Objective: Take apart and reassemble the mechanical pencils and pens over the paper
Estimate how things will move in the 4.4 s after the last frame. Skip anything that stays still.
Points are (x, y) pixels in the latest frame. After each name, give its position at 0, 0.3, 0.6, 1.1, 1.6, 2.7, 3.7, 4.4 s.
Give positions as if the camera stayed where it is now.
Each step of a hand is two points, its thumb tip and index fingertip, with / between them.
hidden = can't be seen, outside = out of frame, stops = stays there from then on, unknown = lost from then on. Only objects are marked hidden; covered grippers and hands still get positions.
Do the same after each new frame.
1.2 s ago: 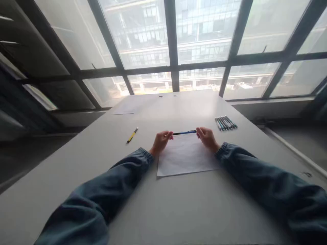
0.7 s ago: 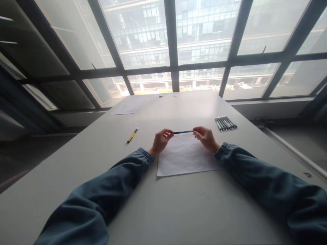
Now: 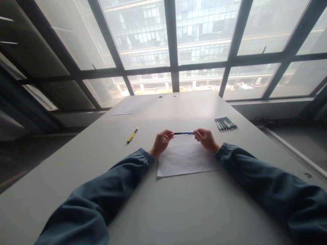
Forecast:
left hand: (174, 133)/(174, 136) (173, 134)/(173, 138) (173, 134)/(173, 138) (173, 135)/(172, 140) (172, 133)/(170, 142) (174, 133)/(174, 134) (172, 132)/(170, 142) (174, 133)/(173, 133)

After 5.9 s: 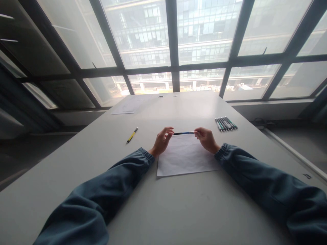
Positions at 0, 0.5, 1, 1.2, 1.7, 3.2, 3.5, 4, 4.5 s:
blue pen with black grip: (184, 133) (185, 133) (185, 133) (185, 133) (186, 131) (194, 126) (194, 127) (189, 134) (188, 137)
thin pen refill: hidden hidden hidden hidden hidden (175, 129) (172, 126) (184, 140) (184, 144)
left hand: (173, 132)/(174, 130) (175, 134)/(174, 134) (172, 132)/(172, 140) (173, 132)/(173, 137) (172, 132)/(173, 131) (170, 130)/(169, 132) (168, 128)/(168, 131) (178, 138)/(177, 139) (177, 142)/(178, 143)
right hand: (194, 131)/(194, 134) (194, 131)/(195, 134) (194, 132)/(194, 134) (194, 131)/(195, 134) (195, 131)/(195, 133) (204, 125)/(203, 125) (203, 126)/(202, 125) (196, 132)/(195, 131) (196, 137)/(194, 136)

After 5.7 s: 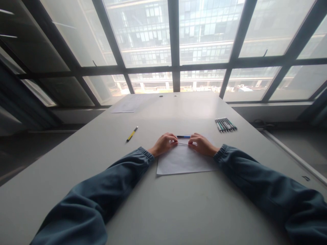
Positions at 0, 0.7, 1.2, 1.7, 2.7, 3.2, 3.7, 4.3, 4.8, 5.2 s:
left hand: (178, 143)/(178, 144) (177, 143)/(178, 143) (170, 130)/(174, 134) (169, 129)/(172, 132) (178, 143)/(178, 142) (178, 143)/(177, 144) (176, 138)/(177, 139) (179, 139)/(180, 139) stops
right hand: (189, 145)/(189, 147) (195, 141)/(195, 143) (197, 134)/(194, 137) (202, 129)/(197, 128) (193, 139)/(192, 141) (193, 141)/(192, 143) (193, 137)/(193, 140) (193, 137)/(193, 140) (192, 139)/(192, 142) (190, 140)/(188, 141)

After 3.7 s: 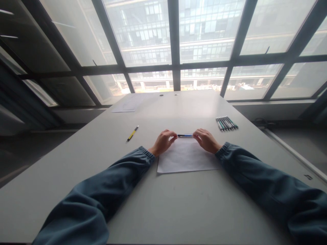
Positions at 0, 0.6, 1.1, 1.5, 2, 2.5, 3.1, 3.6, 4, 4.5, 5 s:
left hand: (177, 137)/(178, 138) (179, 138)/(181, 138) (180, 139)/(181, 139) (180, 138)/(182, 138) (180, 138)/(181, 136) (179, 142)/(178, 131) (174, 142)/(175, 142) (177, 140)/(174, 139) (178, 138)/(176, 137) (180, 140)/(178, 138) (181, 140)/(180, 139)
right hand: (194, 136)/(193, 139) (193, 136)/(194, 139) (193, 138)/(192, 141) (190, 139)/(189, 140) (187, 137)/(187, 140) (189, 136)/(189, 139) (191, 135)/(190, 138) (191, 135)/(190, 138) (190, 137)/(189, 140) stops

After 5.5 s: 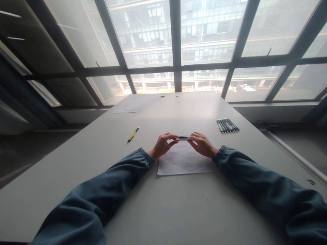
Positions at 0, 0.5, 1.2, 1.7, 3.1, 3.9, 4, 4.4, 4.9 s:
blue pen with black grip: (184, 137) (184, 137) (188, 139) (190, 134) (185, 138) stops
thin pen refill: (183, 140) (183, 143) (173, 135) (172, 132) hidden hidden hidden hidden hidden
left hand: (179, 142)/(180, 139) (180, 143)/(181, 145) (169, 135)/(170, 136) (168, 133)/(169, 135) (176, 139)/(176, 139) (176, 137)/(174, 137) stops
right hand: (189, 140)/(188, 144) (187, 142)/(187, 146) (192, 140)/(191, 140) (195, 134)/(194, 135) (192, 138)/(190, 138) stops

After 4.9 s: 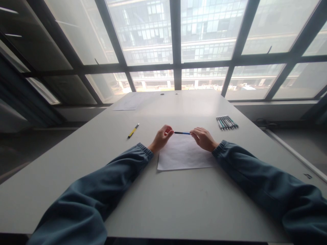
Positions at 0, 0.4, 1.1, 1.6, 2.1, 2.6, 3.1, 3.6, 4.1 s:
left hand: (174, 132)/(172, 132) (174, 130)/(170, 141) (177, 135)/(175, 132) (172, 129)/(169, 142) (176, 133)/(173, 138) (176, 133)/(174, 132) (176, 133)/(174, 138) (177, 135)/(176, 139) (177, 136)/(175, 142)
right hand: (191, 134)/(190, 136) (191, 134)/(189, 137) (191, 134)/(190, 137) (191, 134)/(190, 137) (191, 134)/(190, 137) (191, 134)/(190, 137) (191, 134)/(189, 137) (192, 134)/(192, 139) (193, 128)/(190, 129)

